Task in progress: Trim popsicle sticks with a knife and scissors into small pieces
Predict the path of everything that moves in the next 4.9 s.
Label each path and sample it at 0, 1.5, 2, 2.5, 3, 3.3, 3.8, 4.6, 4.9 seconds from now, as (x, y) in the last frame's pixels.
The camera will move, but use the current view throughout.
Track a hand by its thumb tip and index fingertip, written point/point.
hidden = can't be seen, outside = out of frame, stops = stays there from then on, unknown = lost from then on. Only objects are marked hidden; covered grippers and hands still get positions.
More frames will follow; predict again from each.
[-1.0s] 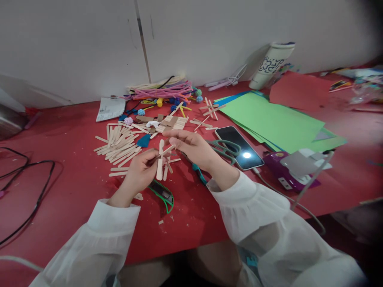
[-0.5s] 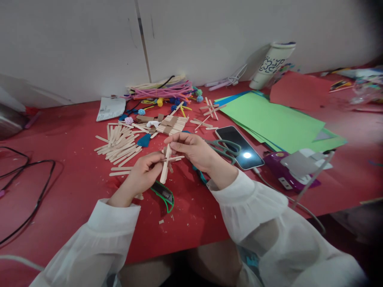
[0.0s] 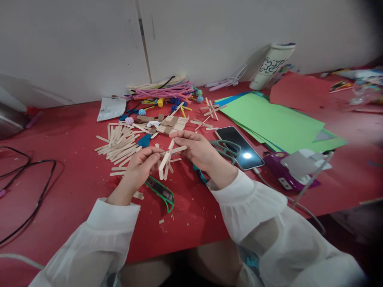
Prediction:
popsicle stick cross with thin axle: (168, 154) (165, 150) (164, 150) (164, 149) (163, 147) (163, 148) (162, 150) (162, 155) (160, 155)
popsicle stick cross: (169, 164) (143, 147) (142, 146) (146, 145) stops
left hand: (161, 155)/(164, 155) (139, 141)/(140, 143) (137, 140)/(136, 142) (142, 141)/(141, 144) (141, 142)/(141, 143) (141, 143)/(141, 143) stops
right hand: (174, 140)/(171, 137) (172, 152)/(165, 140) (171, 148)/(167, 143) (171, 149)/(166, 146) (167, 150)/(170, 139) (166, 154)/(170, 138) (166, 159)/(165, 140) (164, 161)/(164, 155) (165, 164)/(163, 154)

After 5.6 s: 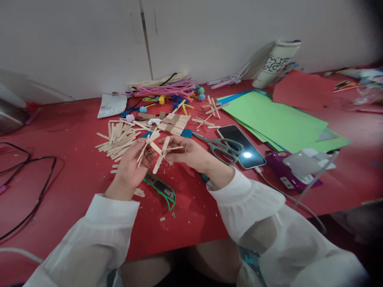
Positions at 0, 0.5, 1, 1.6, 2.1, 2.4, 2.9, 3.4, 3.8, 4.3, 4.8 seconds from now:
popsicle stick cross with thin axle: (162, 153) (162, 152) (163, 152) (162, 153) (160, 152) (177, 137) (178, 136) (161, 146) (160, 148) (165, 153) (161, 156)
popsicle stick cross: (147, 143) (145, 142) (148, 144) (146, 145) (146, 145) (147, 143) (163, 165) stops
left hand: (144, 140)/(146, 142) (143, 140)/(144, 140) (145, 141)/(147, 143) (144, 142)/(144, 143) (145, 142)/(145, 143) (148, 143)/(147, 147) (158, 156)/(159, 157) (165, 153)/(164, 147) (165, 151)/(162, 152) (169, 151)/(168, 155) (158, 146)/(159, 152)
right hand: (166, 160)/(161, 145) (166, 154)/(161, 141) (167, 154)/(160, 145) (166, 155)/(160, 148) (164, 155)/(161, 151) (180, 141)/(179, 137) (180, 139)/(181, 137) (163, 150)/(164, 145) (164, 149)/(164, 145) (168, 140)/(170, 143) (165, 146)/(168, 150)

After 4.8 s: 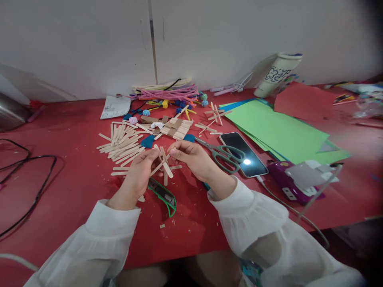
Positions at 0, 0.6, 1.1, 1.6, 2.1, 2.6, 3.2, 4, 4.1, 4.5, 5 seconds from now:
popsicle stick cross with thin axle: (164, 160) (163, 160) (162, 159) (164, 154) (164, 158) (165, 159) (167, 157) (163, 154) (161, 153) (158, 150) (160, 150)
left hand: (162, 151)/(162, 157) (165, 155)/(159, 159) (160, 154)/(162, 153) (154, 145)/(162, 152) (165, 151)/(164, 155) (166, 152)/(161, 155) (166, 150)/(164, 154) (162, 148)/(157, 151) (158, 147)/(154, 150) (155, 145)/(152, 148) (158, 145)/(163, 146)
right hand: (169, 151)/(171, 155) (169, 153)/(169, 156) (172, 149)/(174, 154) (174, 145)/(176, 150) (171, 155)/(172, 153) (172, 158)/(172, 155) (174, 155)/(174, 152) (174, 155)/(171, 145) (176, 156)/(172, 144) (165, 161)/(166, 160) (167, 157)/(169, 159)

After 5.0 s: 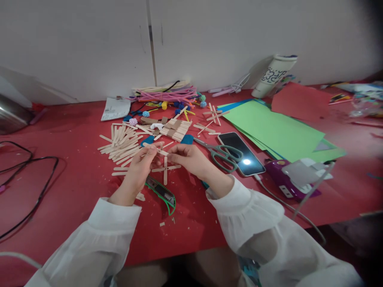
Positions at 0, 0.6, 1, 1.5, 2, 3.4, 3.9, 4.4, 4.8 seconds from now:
popsicle stick cross with thin axle: (159, 150) (163, 150) (164, 153) (166, 158) stops
popsicle stick cross: (166, 169) (166, 169) (166, 169) (166, 169) (166, 169) (145, 141) (134, 139) (130, 138) (139, 142)
left hand: (158, 145)/(163, 146) (156, 145)/(156, 149) (153, 150)/(150, 146) (156, 153)/(156, 157) (157, 153)/(158, 155) (146, 143)/(145, 143) (134, 138)/(135, 141) (132, 138)/(133, 144) (142, 143)/(139, 154)
right hand: (167, 156)/(169, 158) (171, 152)/(170, 156) (175, 154)/(174, 156) (179, 166)/(179, 167) (175, 168)/(170, 168) (170, 151)/(171, 156) (159, 157)/(153, 155) unknown

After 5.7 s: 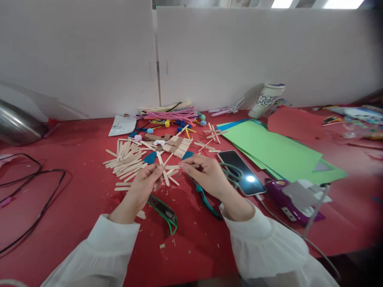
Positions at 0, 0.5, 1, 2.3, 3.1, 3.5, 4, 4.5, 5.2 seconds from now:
thin wooden stick: (174, 167) (175, 166) (171, 165) (179, 167) (178, 170) (177, 171) (178, 169) (178, 171) (184, 160)
left hand: (166, 166)/(162, 178) (170, 172)/(168, 176) (159, 168)/(155, 174) (167, 170)/(165, 182) (172, 173)/(173, 165) (169, 171)/(169, 163) (168, 173)/(170, 162) (164, 168)/(169, 175) (156, 163)/(152, 177)
right hand: (182, 165)/(182, 169) (183, 164)/(184, 166) (184, 165)/(180, 163) (180, 169)/(176, 168) (177, 173)/(174, 174) (177, 174)/(175, 175) (178, 172)/(176, 173) (178, 174)/(176, 175) (179, 164)/(188, 174)

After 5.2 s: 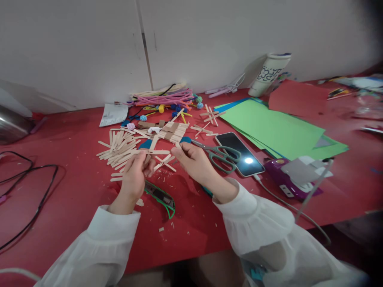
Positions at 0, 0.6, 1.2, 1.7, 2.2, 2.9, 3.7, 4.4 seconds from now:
popsicle stick cross with thin axle: (164, 163) (164, 163) (161, 155) (162, 152) (162, 151) stops
popsicle stick cross: (150, 152) (145, 153) (139, 150) (134, 149) (134, 149) (136, 150) (142, 153) (142, 155)
thin wooden stick: (178, 146) (178, 154) (179, 150) (181, 147) (182, 147) stops
left hand: (147, 151)/(144, 166) (143, 153)/(145, 161) (134, 149)/(141, 158) (127, 148)/(137, 154) (129, 150)/(138, 154) (130, 149)/(140, 156) (135, 148)/(142, 151) (132, 151)/(138, 150)
right hand: (172, 150)/(183, 160) (174, 160)/(175, 159) (172, 154)/(177, 157) (173, 150)/(177, 154) (173, 150)/(179, 154) stops

